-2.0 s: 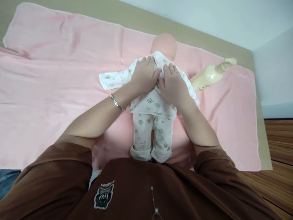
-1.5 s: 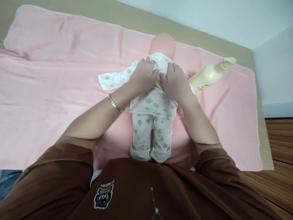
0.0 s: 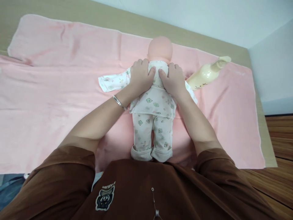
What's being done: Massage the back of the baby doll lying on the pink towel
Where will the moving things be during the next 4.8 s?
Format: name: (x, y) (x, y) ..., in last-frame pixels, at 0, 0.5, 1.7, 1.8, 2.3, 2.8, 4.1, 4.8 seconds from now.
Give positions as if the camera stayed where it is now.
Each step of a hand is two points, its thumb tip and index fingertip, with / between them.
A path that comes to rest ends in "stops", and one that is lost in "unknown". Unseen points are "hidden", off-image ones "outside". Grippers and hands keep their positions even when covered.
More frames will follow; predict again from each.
left hand: (153, 67)/(151, 67) (153, 67)/(150, 67) (157, 75)/(157, 68) (157, 78)/(159, 70) (154, 71)/(155, 69) (155, 76)/(159, 77) (160, 77)/(159, 67) (155, 68)/(150, 67)
right hand: (157, 68)/(164, 70) (158, 70)/(165, 70) (164, 73)/(164, 72) (165, 69)/(165, 71) (160, 80)/(161, 69) (164, 71)/(166, 67) (162, 68)/(164, 68) (160, 67)/(165, 70)

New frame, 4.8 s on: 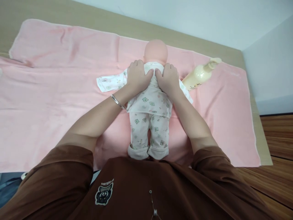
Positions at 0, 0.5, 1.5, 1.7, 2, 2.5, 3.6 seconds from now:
left hand: (151, 69)/(147, 68) (150, 67)/(147, 65) (150, 67)/(147, 65) (149, 68)/(147, 65) (149, 67)/(147, 66) (149, 66)/(147, 65) (205, 24)/(211, 65)
right hand: (156, 68)/(162, 71) (156, 68)/(162, 69) (149, 76)/(146, 66) (152, 75)/(149, 62) (152, 76)/(149, 64) (150, 80)/(146, 68) (210, 33)/(195, 44)

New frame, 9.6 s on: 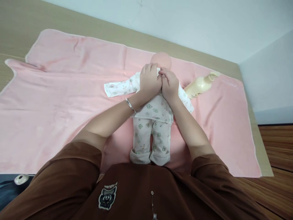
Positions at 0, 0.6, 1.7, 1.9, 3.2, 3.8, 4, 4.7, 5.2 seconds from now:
left hand: (158, 74)/(157, 66) (151, 80)/(153, 75) (150, 79)/(154, 75) (151, 76)/(153, 75) (154, 78)/(154, 74) (154, 77)/(154, 76) (153, 77)/(153, 76) (155, 77)/(154, 79) (153, 79)/(156, 79)
right hand: (163, 76)/(157, 73) (159, 87)/(161, 76) (156, 87)/(161, 73) (149, 96)/(152, 80) (157, 80)/(165, 70) (156, 92)/(161, 78) (157, 89)/(162, 76) stops

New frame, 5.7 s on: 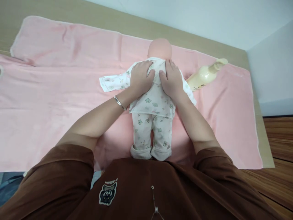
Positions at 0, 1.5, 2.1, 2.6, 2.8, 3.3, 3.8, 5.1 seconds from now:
left hand: (152, 70)/(155, 64) (155, 68)/(155, 66) (152, 66)/(153, 72) (156, 74)/(156, 65) (154, 71)/(155, 67) (159, 75)/(156, 66) (155, 70)/(154, 66) (155, 70)/(153, 64)
right hand: (162, 71)/(167, 60) (156, 74)/(162, 62) (146, 85)/(155, 67) (159, 70)/(167, 61) (159, 75)/(166, 64) (161, 75)/(164, 62) (157, 86)/(158, 68) (161, 70)/(165, 68)

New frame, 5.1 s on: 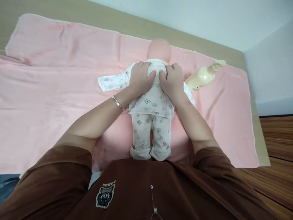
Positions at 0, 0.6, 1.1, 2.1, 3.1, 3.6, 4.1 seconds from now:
left hand: (154, 70)/(152, 64) (156, 72)/(155, 65) (151, 65)/(153, 68) (154, 71)/(152, 69) (154, 69)/(153, 66) stops
right hand: (161, 70)/(164, 69) (162, 70)/(164, 70) (150, 84)/(160, 69) (160, 76)/(163, 70) (159, 73)/(162, 71) stops

